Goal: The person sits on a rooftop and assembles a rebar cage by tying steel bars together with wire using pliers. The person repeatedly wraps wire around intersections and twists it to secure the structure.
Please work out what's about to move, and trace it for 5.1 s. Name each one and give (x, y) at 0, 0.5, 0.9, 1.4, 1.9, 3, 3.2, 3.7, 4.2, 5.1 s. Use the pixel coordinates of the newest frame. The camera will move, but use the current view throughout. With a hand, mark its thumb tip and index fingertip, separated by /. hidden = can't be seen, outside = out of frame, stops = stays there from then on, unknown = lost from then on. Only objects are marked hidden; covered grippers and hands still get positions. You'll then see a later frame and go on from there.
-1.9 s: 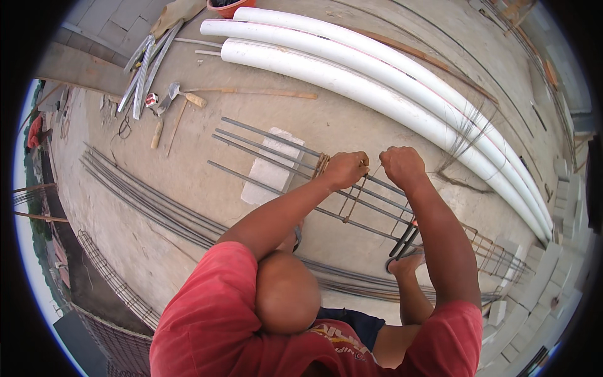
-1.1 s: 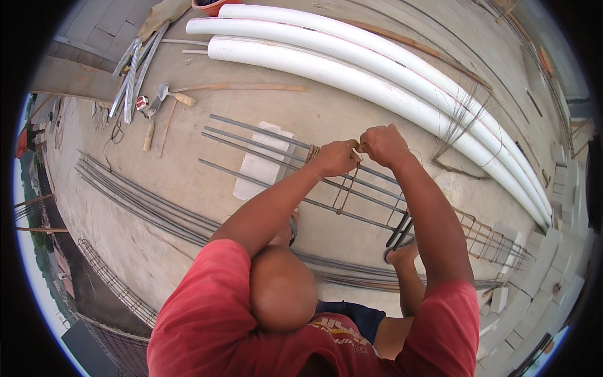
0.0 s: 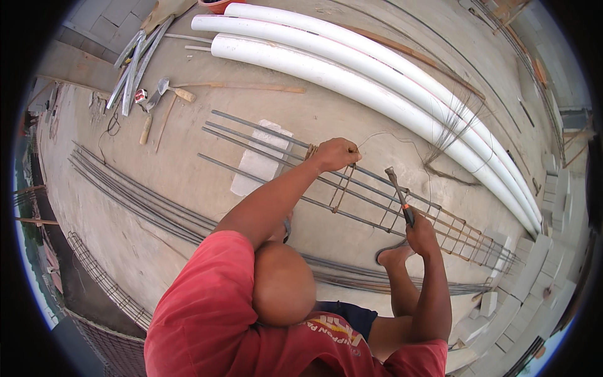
pliers with black and orange handles: (402, 200) (388, 153) (384, 147) (393, 151) (389, 146) (395, 154) (390, 148) (394, 150) (400, 158) (400, 155)
thin piece of tie wire: (388, 134) (376, 129) (373, 131) (359, 115) hidden (379, 122) (364, 96) hidden hidden hidden
left hand: (360, 157)/(354, 158) (359, 151)/(357, 154) (359, 151)/(357, 153) (389, 169)/(388, 155) (395, 163)/(391, 153) (403, 168)/(395, 162) (400, 170)/(391, 165) (401, 166)/(395, 161) (405, 170)/(402, 152) (399, 170)/(402, 145)
right hand: (409, 224)/(411, 212) (425, 154)/(404, 133) (411, 135)/(393, 122) (417, 157)/(415, 150) (415, 143)/(415, 140) (417, 158)/(419, 151) (409, 144)/(404, 135) (416, 156)/(419, 148) (430, 164)/(439, 161) (415, 148)/(414, 141)

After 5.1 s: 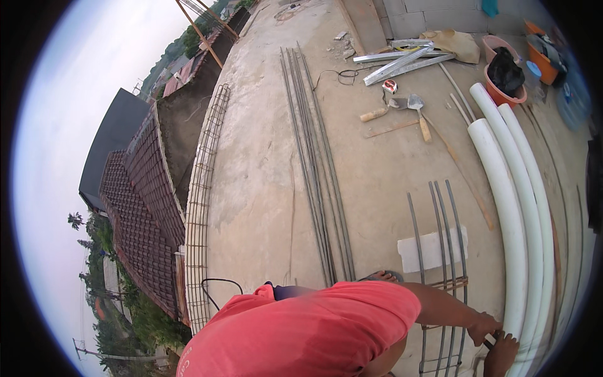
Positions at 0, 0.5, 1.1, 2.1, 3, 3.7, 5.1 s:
pliers with black and orange handles: (488, 339) outside outside outside outside outside hidden
left hand: (474, 345)/(493, 333) (510, 338)/(519, 334) outside outside (462, 354)/(476, 335) (442, 307)/(448, 295) (439, 289)/(431, 288)
right hand: (498, 344)/(502, 339) outside/(464, 376) outside outside outside (437, 367)/(445, 369) (444, 335)/(457, 327)

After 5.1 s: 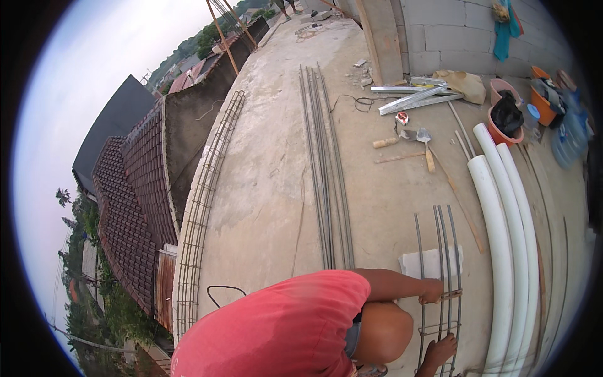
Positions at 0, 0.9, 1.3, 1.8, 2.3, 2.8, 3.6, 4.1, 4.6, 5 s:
long steel rebar cage: (437, 363) (438, 359) (437, 367) (439, 371) (441, 374) (445, 350) (443, 351) (438, 351) (435, 370) (433, 372)
bunch of rusty rectangular stirrups: (448, 295) (445, 298) (442, 301) (441, 301) (443, 302) (449, 294) (448, 293) (439, 245) (440, 234) (421, 185)
left hand: (435, 302)/(427, 301) (428, 301)/(425, 300) (432, 299)/(429, 295) (422, 304)/(461, 297) (428, 304)/(461, 292) (432, 307)/(463, 298) (422, 302)/(451, 296) (426, 259)/(447, 253) (432, 241)/(439, 219) (417, 181)/(411, 181)
right hand: (437, 345)/(450, 338) (439, 344)/(442, 345) (436, 344)/(441, 344) (432, 345)/(436, 345) (434, 347)/(438, 347) (445, 344)/(446, 347) (442, 345)/(443, 347) (437, 348)/(440, 349) (432, 348)/(438, 347) (429, 348)/(434, 347)

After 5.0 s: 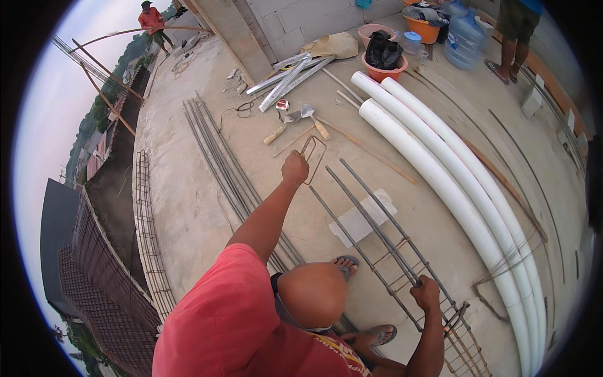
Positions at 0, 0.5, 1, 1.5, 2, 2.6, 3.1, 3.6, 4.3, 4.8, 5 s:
long steel rebar cage: (433, 309) (439, 313) (429, 307) (432, 309) (439, 303) (440, 306) (437, 311) (439, 308) (432, 314) (442, 343) (442, 343)
bunch of rusty rectangular stirrups: (312, 158) (407, 214) (401, 230) (376, 198) (383, 203) (363, 178) (365, 178) (325, 150) (266, 154) (408, 256) (426, 309)
left hand: (308, 156)/(304, 159) (406, 229)/(401, 222) (365, 274)/(402, 248) (346, 245)/(376, 212) (384, 234)/(391, 218) (371, 201)/(381, 180) (373, 192)/(377, 179) (337, 152)/(337, 148) (269, 138)/(267, 135) (424, 251)/(414, 246) (446, 304)/(440, 306)
right hand: (414, 291)/(419, 287) (413, 289)/(417, 285) (409, 285)/(410, 281) (409, 286)/(411, 282) (423, 286)/(427, 283) (423, 286)/(429, 284) (415, 287)/(420, 284) (416, 288)/(421, 285) (410, 288)/(415, 284) (443, 285)/(487, 255) (459, 295)/(495, 273)

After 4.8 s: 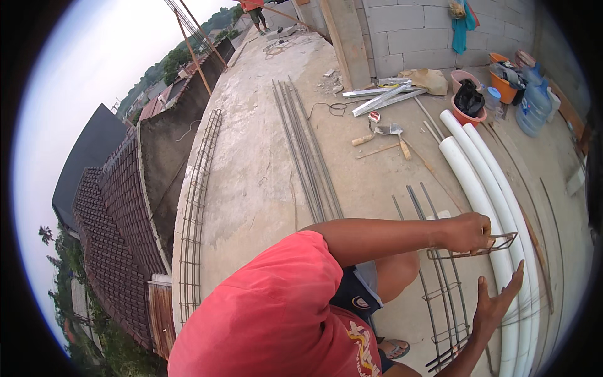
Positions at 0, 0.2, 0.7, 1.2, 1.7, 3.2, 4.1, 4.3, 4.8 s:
pliers with black and orange handles: (449, 354) (449, 354) (449, 354) (449, 354) (449, 354) (449, 354) (462, 348) (479, 352) hidden
bunch of rusty rectangular stirrups: (473, 247) (467, 304) (461, 314) (481, 289) (425, 356) (442, 352) (493, 263) (485, 299) outside
left hand: (486, 242)/(477, 242) (490, 293)/(482, 299) (469, 307)/(469, 313) (469, 299)/(468, 299) (414, 358)/(413, 354) (428, 352)/(422, 355) (484, 272)/(480, 275) (474, 305)/(463, 308) outside
right hand: (487, 282)/(521, 262) (494, 297)/(522, 284) (487, 303)/(493, 293) (482, 310)/(482, 304) (436, 356)/(435, 350) (433, 359)/(460, 350) (452, 349)/(454, 352) (476, 344)/(472, 342) outside

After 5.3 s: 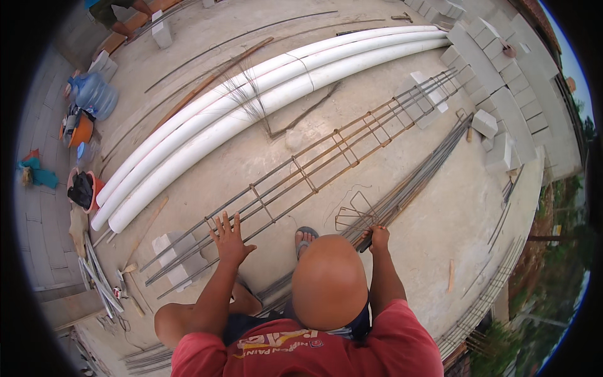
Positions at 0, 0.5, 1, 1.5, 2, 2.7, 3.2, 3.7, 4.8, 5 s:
long steel rebar cage: (304, 175) (303, 176) (303, 175) (304, 170) (299, 182) (285, 165) (286, 167) (281, 183) stops
pliers with black and orange handles: (369, 237) (372, 215) (360, 167) (361, 145) (351, 144) (345, 127) (327, 129) (323, 143) (192, 257) (230, 272)
bunch of rusty rectangular stirrups: (356, 215) (356, 215) (356, 215) (356, 215) (356, 215) (356, 215) (356, 215) (356, 215) (345, 230) (345, 223)
left hand: (252, 247)/(237, 214) (235, 245)/(233, 217) (229, 239)/(235, 220) (232, 226)/(222, 232) (216, 232)/(207, 242) (207, 189)/(201, 198) (210, 192)/(205, 201) (207, 205)/(201, 215) (193, 242)/(194, 246) (237, 258)/(237, 264)
right hand: (372, 225)/(373, 225) (374, 205)/(371, 207) (360, 161)/(357, 158) (353, 141)/(355, 138) (339, 144)/(341, 140) (345, 141)/(347, 137) (335, 141)/(336, 141) (331, 155)/(333, 157) (351, 226)/(356, 224) (347, 233)/(351, 227)

